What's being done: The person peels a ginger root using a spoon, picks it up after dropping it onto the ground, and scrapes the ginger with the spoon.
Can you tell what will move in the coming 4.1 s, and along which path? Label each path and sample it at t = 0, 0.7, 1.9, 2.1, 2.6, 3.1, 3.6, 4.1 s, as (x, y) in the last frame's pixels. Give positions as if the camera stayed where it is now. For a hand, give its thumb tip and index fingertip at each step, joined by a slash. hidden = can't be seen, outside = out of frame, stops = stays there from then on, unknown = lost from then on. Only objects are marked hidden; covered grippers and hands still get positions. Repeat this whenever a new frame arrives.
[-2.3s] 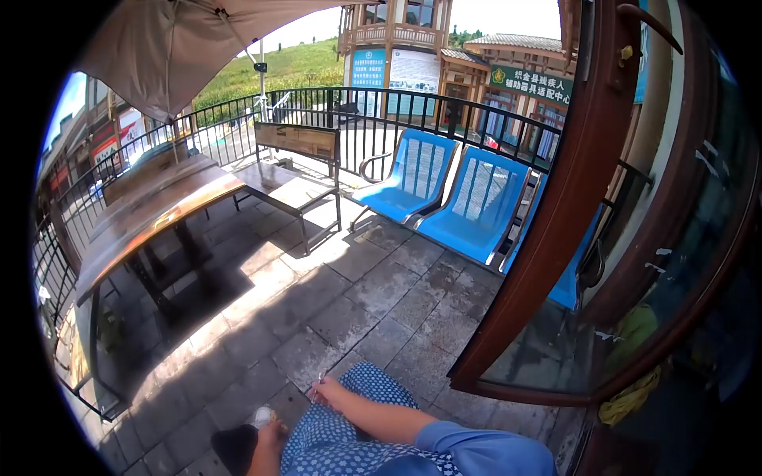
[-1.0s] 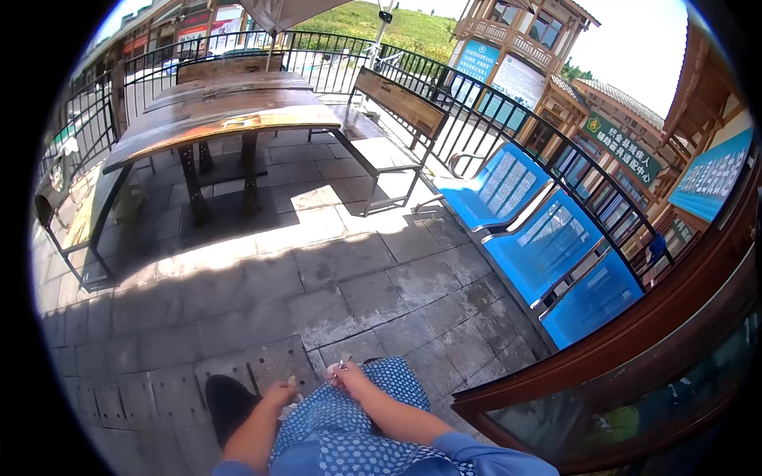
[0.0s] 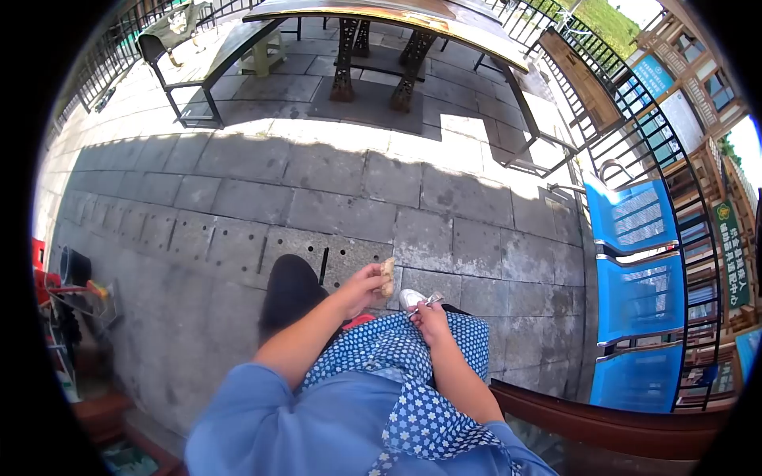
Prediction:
knobby ginger root: (387, 276) (412, 277) (390, 291) (396, 276) (369, 285) (373, 290) stops
left hand: (386, 278)/(388, 271) (412, 298)/(415, 266) (370, 290)/(414, 274) (384, 275)/(410, 261) (373, 286)/(369, 285) (377, 294)/(371, 289) stops

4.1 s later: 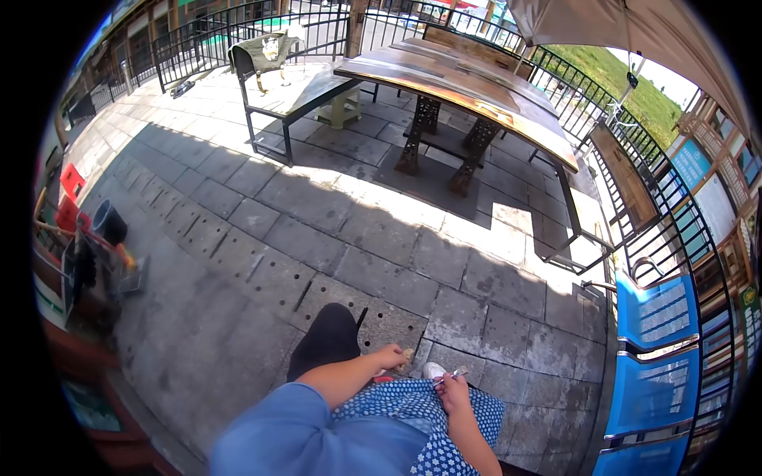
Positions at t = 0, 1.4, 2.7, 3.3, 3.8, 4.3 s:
knobby ginger root: (406, 357) (446, 374) stops
metal spoon: (450, 375) (500, 387) (484, 386) (488, 385) (484, 383) (479, 384)
left hand: (408, 362)/(403, 355) (440, 374)/(457, 358) (441, 386)/(452, 368) stops
right hand: (447, 374)/(446, 374) (511, 389)/(500, 381) (493, 385)/(481, 382) (494, 384)/(485, 382) (486, 382)/(479, 379) (480, 383)/(475, 380)

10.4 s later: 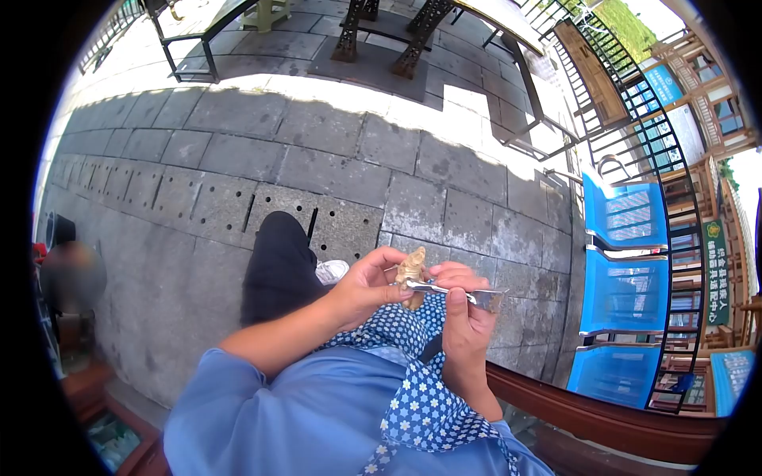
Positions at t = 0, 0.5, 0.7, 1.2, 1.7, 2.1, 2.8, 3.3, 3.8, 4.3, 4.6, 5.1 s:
knobby ginger root: (412, 276) (410, 276) (409, 276) (409, 276) (408, 277) (409, 277) (410, 276) (407, 277) (405, 278) (409, 249) (361, 246) (366, 263)
metal spoon: (454, 290) (458, 290) (461, 288) (457, 288) (453, 288) (455, 289) (462, 286) (454, 289) (461, 270) (466, 255) (434, 247) (429, 269)
left hand: (407, 291)/(410, 267) (405, 290)/(408, 267) (405, 289)/(408, 266) (404, 289)/(408, 267) (405, 289)/(409, 267) (405, 289)/(409, 265) (404, 288)/(408, 266) (404, 289)/(408, 267) (400, 289)/(408, 265) (403, 259)/(410, 236) (366, 251)/(360, 243) (362, 272)/(360, 257)

